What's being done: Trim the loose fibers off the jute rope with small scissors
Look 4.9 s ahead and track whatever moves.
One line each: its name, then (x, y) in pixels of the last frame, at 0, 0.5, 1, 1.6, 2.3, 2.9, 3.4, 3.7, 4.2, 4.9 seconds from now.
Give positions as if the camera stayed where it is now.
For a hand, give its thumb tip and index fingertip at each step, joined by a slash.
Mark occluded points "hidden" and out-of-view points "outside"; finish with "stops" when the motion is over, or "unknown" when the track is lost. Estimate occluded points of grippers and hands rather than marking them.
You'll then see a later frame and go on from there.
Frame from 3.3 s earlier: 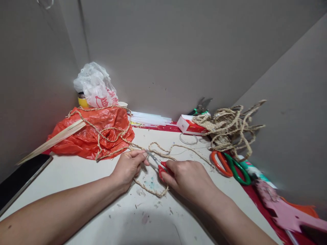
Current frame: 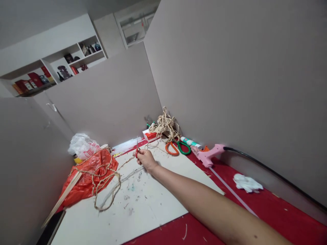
small red-handled scissors: hidden (135, 149) (136, 152) (143, 150) (146, 164) (145, 166) (143, 167) (143, 166) (141, 168) (144, 166)
long jute rope strand: hidden (120, 169) (122, 171) (121, 173) (125, 183) (125, 184) stops

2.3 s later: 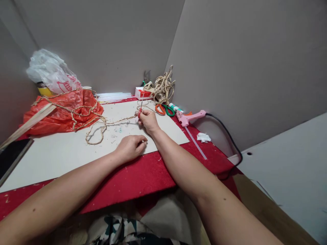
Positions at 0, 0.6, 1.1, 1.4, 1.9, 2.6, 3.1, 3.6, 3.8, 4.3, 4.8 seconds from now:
small red-handled scissors: (141, 110) (139, 111) (137, 112) (138, 111) (135, 112) (138, 110) (147, 103) (148, 100) (143, 101) (127, 94) (122, 105)
long jute rope strand: (113, 123) (113, 123) (113, 123) (113, 124) (112, 124) (111, 123) (115, 119) (114, 117) (125, 113) (117, 105) (116, 112)
left hand: (145, 144)/(148, 144) (146, 144)/(148, 146) (146, 144)/(148, 146) (146, 145)/(148, 147) (146, 145)/(148, 147) (142, 143)/(146, 144) (145, 128)/(147, 135) (142, 132)/(142, 137) (124, 102)/(128, 108) (113, 104)/(117, 111) (116, 112)/(120, 115)
right hand: (135, 112)/(138, 116) (134, 113)/(138, 118) (133, 113)/(137, 119) (132, 113)/(137, 119) (130, 115)/(136, 120) (133, 111)/(135, 117) (143, 103)/(140, 103) (142, 102)/(141, 108) (136, 104)/(134, 110) (122, 97)/(121, 104) (118, 108)/(120, 114)

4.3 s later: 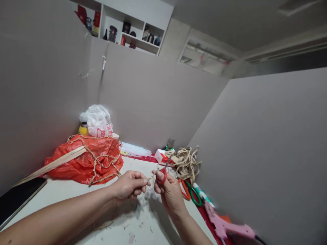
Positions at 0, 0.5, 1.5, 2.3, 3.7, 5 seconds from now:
small red-handled scissors: (164, 171) (151, 174) (143, 185) (145, 183) (143, 182) (142, 184)
long jute rope strand: (150, 179) (143, 180) (139, 173) stops
left hand: (150, 180)/(149, 186) (145, 182)/(146, 186) (140, 176)/(140, 177) (138, 176)/(138, 173) stops
right hand: (159, 173)/(154, 176) (147, 177)/(146, 183) (146, 192)/(150, 192) (147, 189)/(150, 194) (146, 189)/(149, 192) (144, 190)/(150, 193)

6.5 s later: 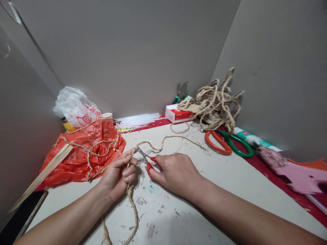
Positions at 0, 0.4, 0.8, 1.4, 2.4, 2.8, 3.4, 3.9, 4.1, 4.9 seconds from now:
small red-handled scissors: (147, 160) (150, 159) (149, 157) (148, 160) (152, 150) (154, 148) (153, 148) (148, 157) (149, 156) (157, 146)
long jute rope strand: (133, 153) (133, 153) (133, 150) (135, 150) (135, 153) (142, 155) (141, 155) (135, 152) (136, 152) (145, 159)
left hand: (132, 158)/(133, 154) (131, 158)/(133, 154) (132, 156)/(134, 152) (135, 156)/(139, 159) (133, 157)/(139, 150) (138, 164)/(145, 153) (136, 162)/(145, 155) (133, 158)/(138, 150) (133, 158)/(137, 148) (143, 164)/(144, 150)
right hand: (152, 166)/(160, 168) (153, 165)/(161, 168) (153, 163)/(160, 167) (153, 165)/(160, 167) (156, 157)/(162, 165) (156, 157)/(163, 164) (156, 157)/(162, 165) (153, 165)/(161, 165) (153, 164)/(161, 166) (152, 150)/(153, 159)

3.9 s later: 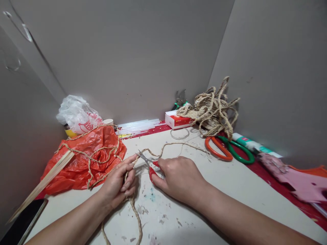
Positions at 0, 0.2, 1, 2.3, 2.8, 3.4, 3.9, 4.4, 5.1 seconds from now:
small red-handled scissors: (149, 163) (149, 163) (157, 152) (167, 146) (154, 161) (148, 169) (148, 172) (148, 169) (150, 169)
long jute rope strand: (136, 159) (136, 159) (145, 166) (153, 173) (137, 162) (134, 161) (134, 161) (133, 159) (133, 158)
left hand: (134, 165)/(139, 156) (134, 165)/(138, 154) (143, 171)/(144, 157) (149, 180)/(154, 182) (137, 165)/(140, 168) (135, 165)/(138, 163) (135, 164)/(136, 164) (133, 160)/(134, 161) (133, 161)/(134, 161)
right hand: (154, 172)/(162, 172) (154, 171)/(161, 173) (152, 157)/(153, 166) (155, 151)/(161, 160) (151, 169)/(165, 176) (154, 179)/(162, 180) (153, 179)/(161, 183) (154, 176)/(161, 183) (154, 175)/(161, 181)

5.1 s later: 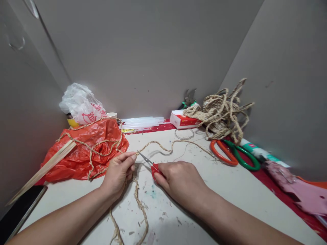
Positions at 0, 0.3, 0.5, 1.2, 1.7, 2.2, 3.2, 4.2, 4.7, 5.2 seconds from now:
right hand: (157, 172)/(163, 178) (158, 169)/(165, 175) (157, 170)/(163, 173) (157, 170)/(164, 176) (155, 174)/(162, 175) (156, 174)/(162, 176) (157, 171)/(164, 173) (158, 174)/(166, 176) (161, 174)/(170, 179) (161, 172)/(168, 177)

